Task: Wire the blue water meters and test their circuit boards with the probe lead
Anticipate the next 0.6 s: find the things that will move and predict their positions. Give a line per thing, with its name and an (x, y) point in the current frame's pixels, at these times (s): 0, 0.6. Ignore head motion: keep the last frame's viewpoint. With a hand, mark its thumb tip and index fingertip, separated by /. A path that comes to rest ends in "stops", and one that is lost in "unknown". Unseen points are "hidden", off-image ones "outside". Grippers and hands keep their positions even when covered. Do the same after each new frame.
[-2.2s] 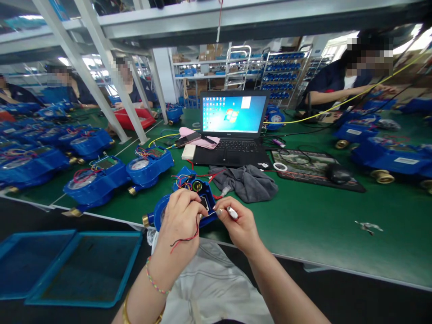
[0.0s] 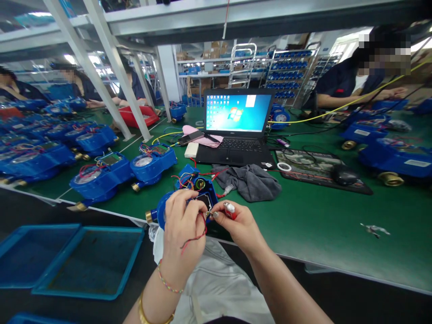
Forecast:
red glue tube with white tip: (230, 211) (223, 221)

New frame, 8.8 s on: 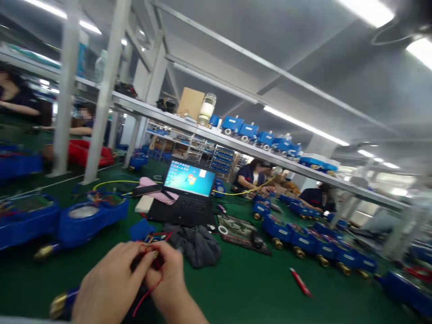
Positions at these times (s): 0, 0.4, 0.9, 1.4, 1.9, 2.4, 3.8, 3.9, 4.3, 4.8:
red and black lead wire: (150, 286) (172, 256) (172, 250) (175, 255) (185, 252) (187, 253) outside outside outside outside
left hand: (145, 254)/(142, 258) (135, 258)/(145, 243) (143, 266)/(145, 255) (145, 260)/(147, 266) (144, 250)/(142, 256) (144, 251)/(145, 254) (146, 244)/(143, 254) (145, 244)/(141, 255) (142, 250)/(133, 266) (143, 251)/(135, 266)
right hand: (138, 258)/(136, 252) (151, 256)/(151, 257) (179, 243)/(177, 249) (193, 244)/(193, 248) (206, 246)/(205, 250) (215, 243)/(213, 254) (145, 258)/(142, 263) (146, 257)/(141, 264) (153, 254)/(146, 261) (159, 253)/(159, 258)

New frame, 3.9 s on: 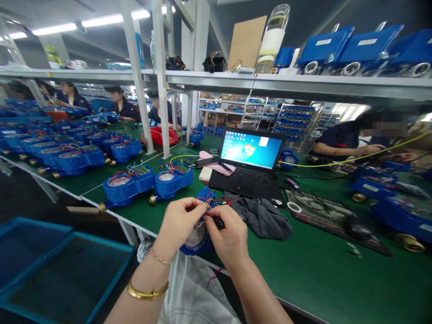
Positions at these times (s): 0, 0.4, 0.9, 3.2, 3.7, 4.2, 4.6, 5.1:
red and black lead wire: (216, 272) (221, 272) (221, 271) hidden hidden hidden (224, 264) (224, 264)
right hand: (210, 215)/(207, 219) (216, 214)/(211, 218) (221, 215)/(221, 219) unknown

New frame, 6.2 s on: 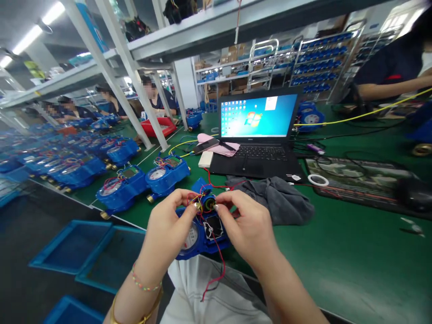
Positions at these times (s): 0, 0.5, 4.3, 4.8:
right hand: (221, 204)/(216, 204) (206, 195)/(201, 199) unknown

